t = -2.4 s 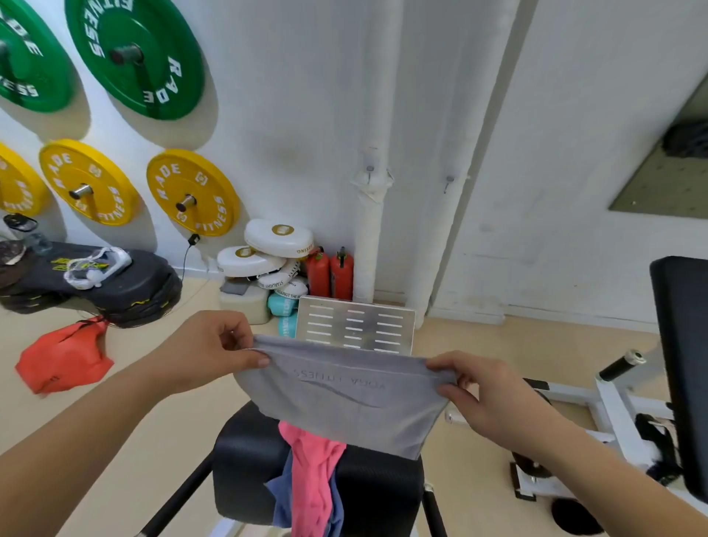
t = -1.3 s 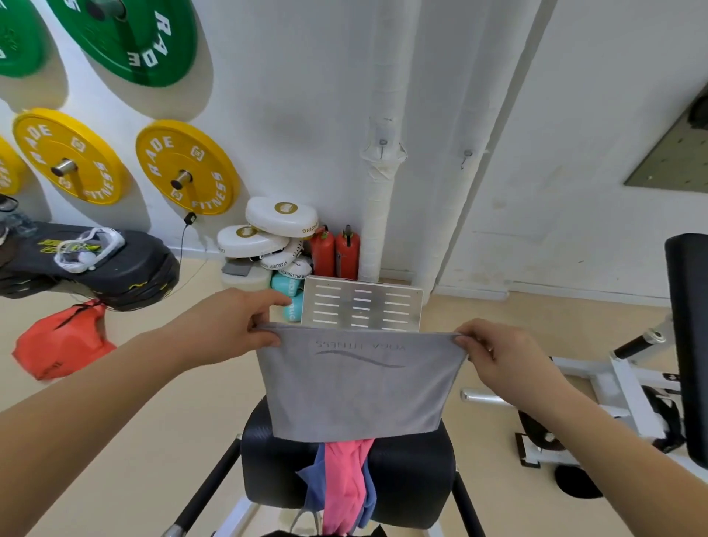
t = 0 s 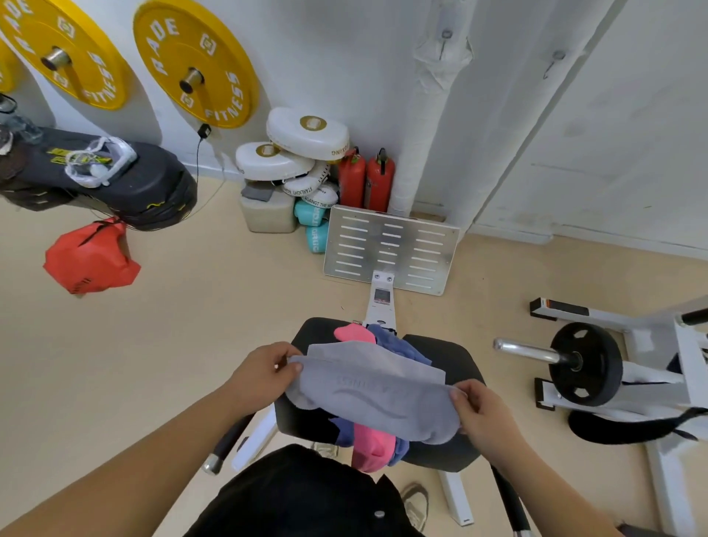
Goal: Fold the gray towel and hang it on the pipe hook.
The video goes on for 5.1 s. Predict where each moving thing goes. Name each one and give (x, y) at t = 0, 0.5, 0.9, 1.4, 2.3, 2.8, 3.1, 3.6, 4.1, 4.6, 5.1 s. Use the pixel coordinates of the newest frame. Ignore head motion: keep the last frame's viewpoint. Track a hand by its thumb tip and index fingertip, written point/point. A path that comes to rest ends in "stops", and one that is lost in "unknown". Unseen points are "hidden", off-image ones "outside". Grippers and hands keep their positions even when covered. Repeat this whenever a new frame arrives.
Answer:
gray towel: (374, 391) (372, 380) (372, 380) (406, 332) (299, 381) (301, 377) (316, 382) (308, 373) (322, 370) (332, 388) (319, 478)
left hand: (295, 365)/(302, 369) (317, 340)/(316, 343) (323, 354)/(325, 346) (329, 301)/(327, 305) (267, 338)/(262, 343) (344, 373)/(334, 362) (296, 371)/(286, 350) (279, 369)/(277, 360) (330, 399)/(337, 377) (327, 397)/(327, 367) (307, 488)/(305, 428)
right hand: (451, 392)/(446, 399) (438, 359)/(434, 363) (432, 366)/(432, 369) (494, 338)/(491, 337) (347, 373)/(343, 368) (372, 408)/(366, 402) (352, 396)/(338, 384) (328, 399)/(330, 374) (354, 403)/(347, 375) (345, 399)/(348, 377) (349, 482)/(348, 445)

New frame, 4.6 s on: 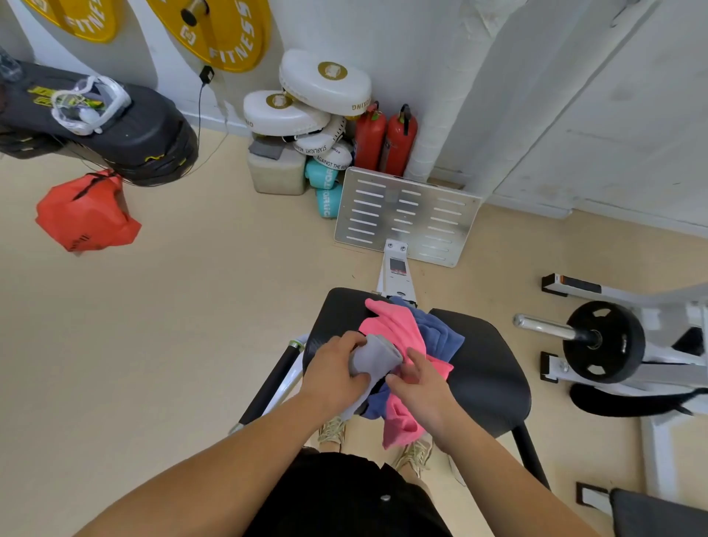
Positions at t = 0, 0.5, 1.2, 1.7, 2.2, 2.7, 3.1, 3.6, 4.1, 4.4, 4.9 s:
gray towel: (373, 365) (382, 446) (224, 431) outside (188, 74) outside outside outside outside outside outside
left hand: (367, 375)/(365, 343) (375, 478)/(368, 416) (134, 483)/(144, 432) outside (107, 6)/(125, 6) outside outside outside outside outside outside
right hand: (389, 378)/(390, 355) (418, 472)/(414, 434) (242, 472)/(250, 412) outside (175, 46)/(217, 38) outside outside outside outside outside outside

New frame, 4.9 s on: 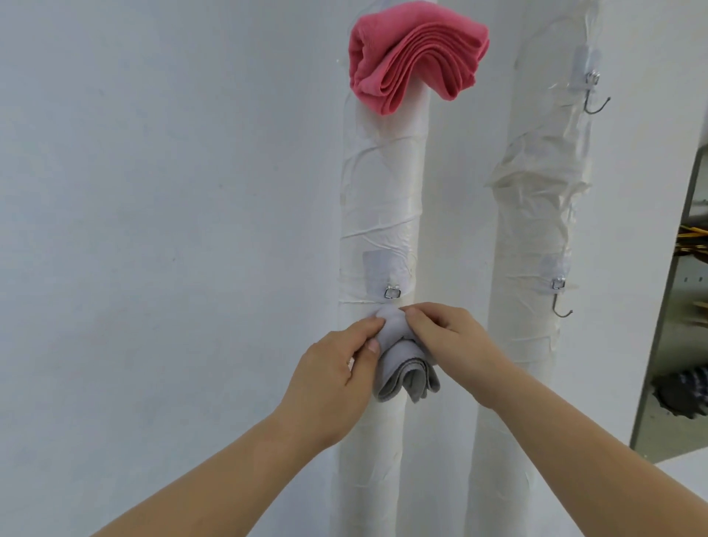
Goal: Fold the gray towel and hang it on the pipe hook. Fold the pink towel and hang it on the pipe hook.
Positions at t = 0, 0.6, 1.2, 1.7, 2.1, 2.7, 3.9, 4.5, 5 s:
gray towel: (403, 354) (400, 345) (395, 342) (395, 342) hidden hidden hidden hidden hidden
left hand: (370, 341)/(384, 315) (365, 309)/(379, 305) (283, 420)/(293, 396) outside unknown
right hand: (412, 312)/(397, 330) (415, 294)/(412, 309) (297, 485)/(301, 462) outside unknown

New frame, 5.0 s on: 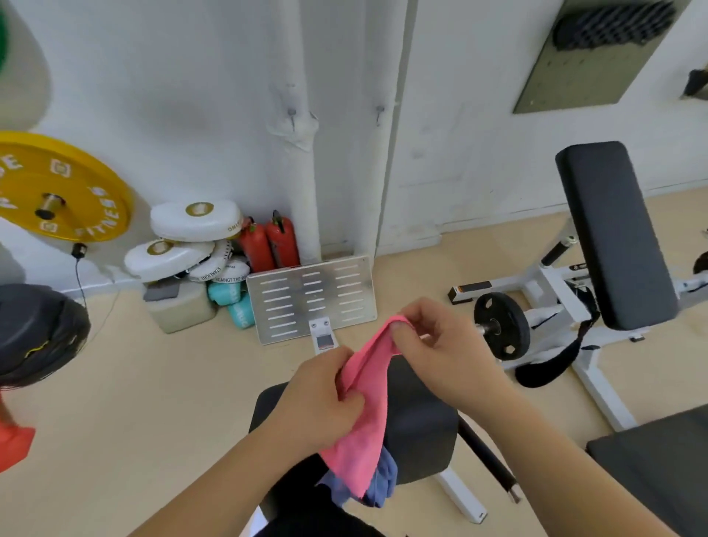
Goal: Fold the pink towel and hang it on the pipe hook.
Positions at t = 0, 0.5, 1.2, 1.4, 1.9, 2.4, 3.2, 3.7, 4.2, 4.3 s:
pink towel: (365, 410) (354, 270) (394, 456) (405, 478) (405, 473) (380, 423) (369, 424) (367, 417) (373, 401) (379, 401)
left hand: (351, 394)/(361, 388) (250, 261)/(265, 235) outside/(326, 536) outside (326, 536)/outside (307, 397)/(315, 410) (308, 386)/(307, 371) (309, 381)/(308, 379) (313, 378)/(322, 352) (318, 384)/(324, 357)
right hand: (398, 326)/(394, 335) (481, 179)/(469, 178) (506, 475)/(503, 489) (522, 504)/(534, 532) (506, 470)/(511, 495) (430, 363)/(428, 372) (397, 363)/(391, 357) (402, 361)/(400, 360) (423, 355)/(412, 338) (434, 359)/(423, 339)

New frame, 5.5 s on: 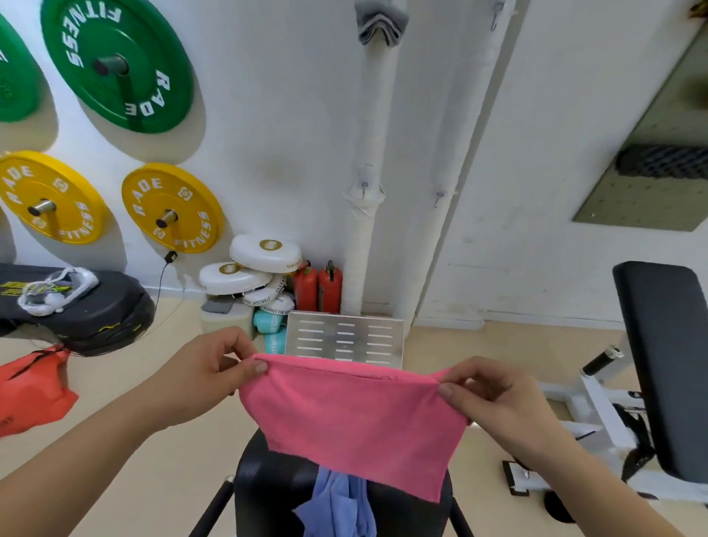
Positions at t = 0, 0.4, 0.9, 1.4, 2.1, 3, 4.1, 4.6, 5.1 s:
pink towel: (356, 419) (319, 377) (354, 355) (370, 392) (360, 387) (327, 426) (323, 461) (322, 463) (274, 449)
left hand: (266, 362)/(254, 366) (245, 326)/(242, 314) (274, 346)/(263, 338) (295, 391)/(298, 379) (272, 360)/(276, 362) (244, 444)/(252, 442) (257, 430)/(262, 432) (264, 444)/(263, 443) (211, 420)/(209, 419)
right hand: (442, 389)/(439, 387) (413, 365)/(413, 355) (449, 348)/(446, 344) (453, 335)/(449, 335) (455, 367)/(455, 364) (402, 456)/(397, 457) (377, 437)/(378, 439) (371, 442)/(379, 444) (332, 429)/(340, 438)

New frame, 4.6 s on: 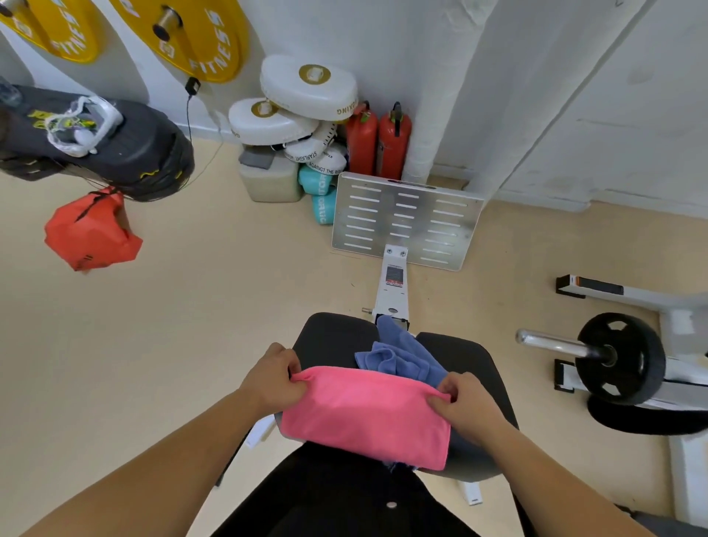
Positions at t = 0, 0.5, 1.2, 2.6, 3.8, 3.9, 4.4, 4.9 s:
pink towel: (366, 414) (309, 407) (322, 406) (350, 388) outside outside (124, 501) outside
left hand: (300, 381)/(299, 378) (232, 362)/(229, 361) (354, 376)/(345, 375) (359, 403)/(368, 393) outside outside (61, 519)/(60, 461) outside
right hand: (429, 398)/(439, 403) (383, 392)/(392, 402) (384, 419)/(370, 414) (378, 401)/(364, 393) outside outside/(319, 534) outside/(204, 447) outside

